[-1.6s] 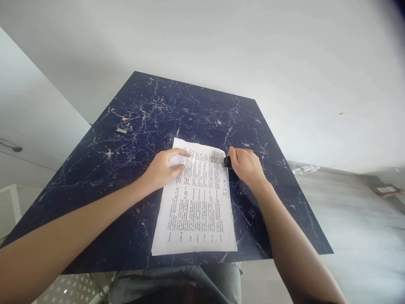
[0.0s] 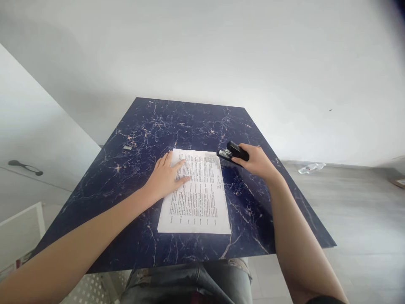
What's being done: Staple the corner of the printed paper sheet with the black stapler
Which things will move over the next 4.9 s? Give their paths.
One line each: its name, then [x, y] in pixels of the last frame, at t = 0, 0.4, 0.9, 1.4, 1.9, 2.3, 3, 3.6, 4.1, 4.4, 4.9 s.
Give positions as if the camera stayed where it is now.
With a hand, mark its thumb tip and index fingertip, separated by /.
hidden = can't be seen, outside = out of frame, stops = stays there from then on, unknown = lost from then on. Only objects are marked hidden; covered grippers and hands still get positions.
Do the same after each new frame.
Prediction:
black stapler: [234, 153] [187, 185] [193, 185] [197, 184] [201, 169] [200, 168] [203, 164] [190, 167] [196, 168] [195, 169] [196, 172]
left hand: [190, 178]/[186, 161] [171, 161]/[178, 155] [170, 160]/[177, 157] [178, 160]/[184, 162] [178, 161]/[183, 162] [177, 161]/[182, 162] [170, 153]/[178, 156] [168, 148]/[180, 158] [158, 149]/[163, 140] [185, 171]/[186, 151] [193, 181]/[201, 168]
right hand: [233, 160]/[235, 158] [191, 192]/[192, 186] [196, 193]/[185, 180] [206, 188]/[202, 182] [206, 172]/[201, 165] [211, 158]/[205, 160] [206, 170]/[204, 161] [203, 182]/[192, 177] [199, 172]/[200, 167] [196, 174]/[198, 157] [191, 173]/[191, 171]

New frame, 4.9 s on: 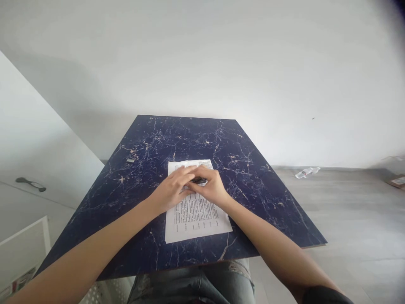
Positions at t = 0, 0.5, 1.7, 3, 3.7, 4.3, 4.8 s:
printed paper sheets: [194, 200] [194, 200] [194, 200] [194, 200] [231, 205] [255, 203] [255, 203]
black stapler: [199, 181] [199, 181] [199, 181] [194, 178] [227, 184] [251, 183] [251, 183]
small strip of staples: [130, 160] hidden [171, 180] hidden hidden hidden hidden
right hand: [189, 180]/[189, 178] [242, 155]/[241, 156] [214, 164]/[212, 165] [198, 184]/[195, 170] [230, 191]/[225, 175] [273, 160]/[271, 164] [272, 163]/[272, 169]

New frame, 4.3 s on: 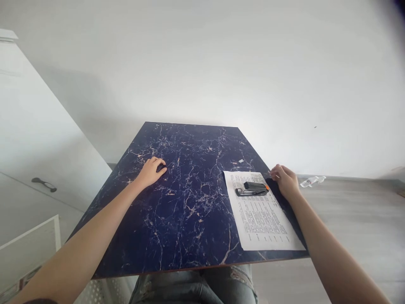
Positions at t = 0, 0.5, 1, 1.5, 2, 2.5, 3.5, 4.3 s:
printed paper sheets: [258, 209] [258, 209] [258, 209] [258, 209] [163, 212] [160, 211] [160, 211] [168, 210]
black stapler: [252, 189] [252, 189] [252, 189] [247, 189] [164, 188] [161, 188] [161, 188] [169, 187]
small strip of staples: [241, 160] [241, 160] [241, 160] [241, 160] [241, 160] [214, 161] [151, 163] [153, 164]
left hand: [166, 168]/[166, 166] [130, 159]/[118, 164] [130, 161]/[119, 166] stops
right hand: [274, 167]/[272, 171] [273, 170]/[273, 176] [268, 180]/[262, 177] [247, 194]/[240, 181] [164, 195]/[164, 186] [230, 157]/[232, 155] [146, 167]/[148, 163] [171, 195]/[168, 188]

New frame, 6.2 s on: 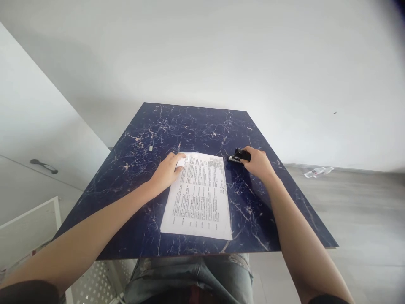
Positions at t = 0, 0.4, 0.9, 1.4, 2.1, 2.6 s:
printed paper sheets: [199, 194] [195, 185] [200, 197] stops
black stapler: [239, 157] [237, 163] [232, 165] [229, 166] stops
left hand: [181, 167]/[186, 158] [177, 158]/[185, 158] [187, 168]/[191, 164] stops
right hand: [243, 160]/[240, 154] [240, 168]/[236, 165] [228, 169]/[230, 168] [229, 154]/[235, 166] [228, 154]/[233, 167] [228, 156]/[231, 167]

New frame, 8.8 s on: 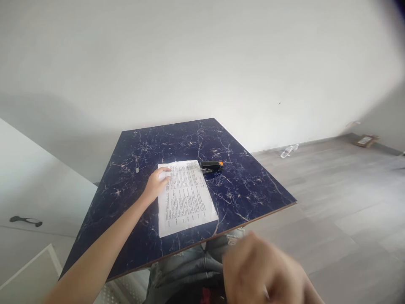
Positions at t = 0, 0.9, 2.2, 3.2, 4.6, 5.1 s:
black stapler: [212, 167] [222, 161] [184, 179] [188, 177] [187, 180] [186, 180]
small strip of staples: hidden hidden hidden [148, 162] [215, 151] [213, 150]
small strip of staples: [137, 170] [137, 170] [137, 170] hidden hidden [160, 177]
left hand: [169, 176]/[171, 172] [180, 190]/[181, 176] [154, 168]/[164, 168] [151, 164]/[153, 162] [146, 172]/[145, 172] [168, 179]/[166, 176]

